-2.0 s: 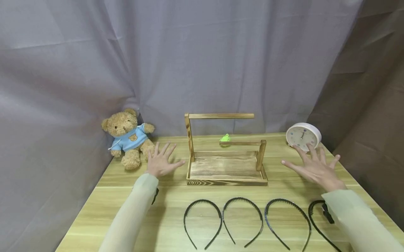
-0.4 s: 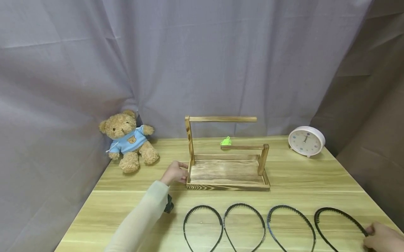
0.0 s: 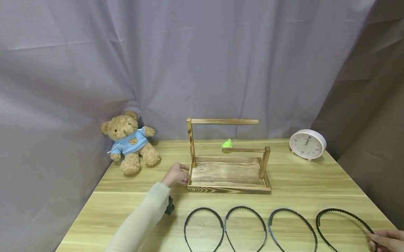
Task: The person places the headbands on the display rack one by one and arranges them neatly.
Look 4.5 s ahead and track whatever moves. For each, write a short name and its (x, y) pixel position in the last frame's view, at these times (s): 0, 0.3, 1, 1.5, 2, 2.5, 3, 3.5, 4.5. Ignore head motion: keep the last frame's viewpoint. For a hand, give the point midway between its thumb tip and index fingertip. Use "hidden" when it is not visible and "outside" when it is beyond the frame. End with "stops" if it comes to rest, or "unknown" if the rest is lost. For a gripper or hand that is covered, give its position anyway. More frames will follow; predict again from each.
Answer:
black toothed headband: hidden hidden (342, 181) (321, 163) (308, 149) (299, 141) (294, 137) (287, 133) (274, 131)

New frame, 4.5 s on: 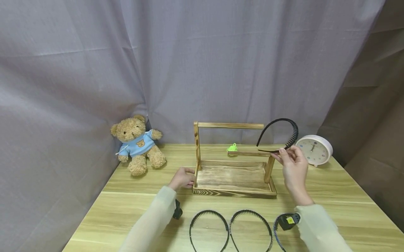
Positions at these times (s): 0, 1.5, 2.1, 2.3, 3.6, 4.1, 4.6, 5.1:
black toothed headband: (280, 134) (265, 134) (255, 134) (254, 134) (236, 133) (231, 132) (225, 133) (220, 132)
right hand: (286, 149) (271, 147) (263, 147) (261, 147) (243, 146) (238, 145) (232, 145) (227, 144)

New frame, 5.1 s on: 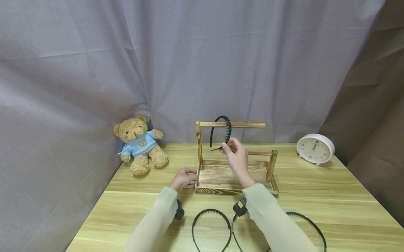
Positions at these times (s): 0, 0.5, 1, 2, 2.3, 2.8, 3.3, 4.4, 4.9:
black toothed headband: (222, 131) (215, 131) (211, 134) stops
right hand: (229, 143) (223, 144) (218, 146) (216, 147) (215, 148) (217, 152) (219, 157) (233, 174) (240, 183)

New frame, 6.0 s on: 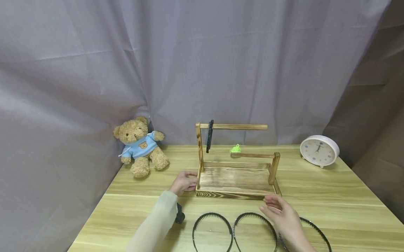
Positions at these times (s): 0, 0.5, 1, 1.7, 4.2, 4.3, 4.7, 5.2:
black headband with blue decoration: (311, 231) (311, 231) (311, 231) hidden hidden hidden (297, 195) (292, 183)
right hand: (269, 201) (285, 205) (306, 214) unknown

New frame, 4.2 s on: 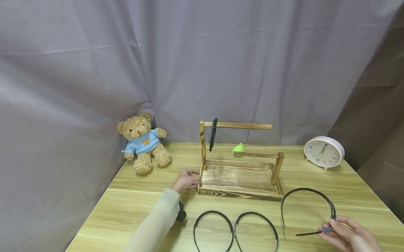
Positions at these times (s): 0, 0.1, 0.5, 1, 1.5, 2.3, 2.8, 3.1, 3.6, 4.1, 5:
black headband with blue decoration: hidden hidden (302, 196) (299, 184) (294, 177) (290, 166) (291, 157) (296, 152) (300, 148) (300, 145) (292, 140)

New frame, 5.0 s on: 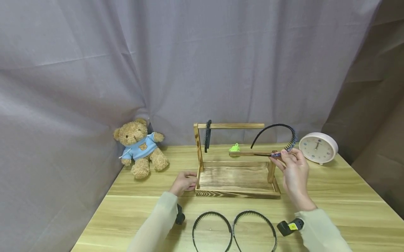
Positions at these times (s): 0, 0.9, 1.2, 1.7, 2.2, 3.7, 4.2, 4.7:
black headband with blue decoration: (276, 139) (266, 138) (263, 137) (259, 136) (252, 134) (235, 135) (230, 135) (227, 135)
right hand: (289, 150) (278, 148) (275, 146) (270, 144) (263, 144) (243, 145) (238, 145) (234, 146)

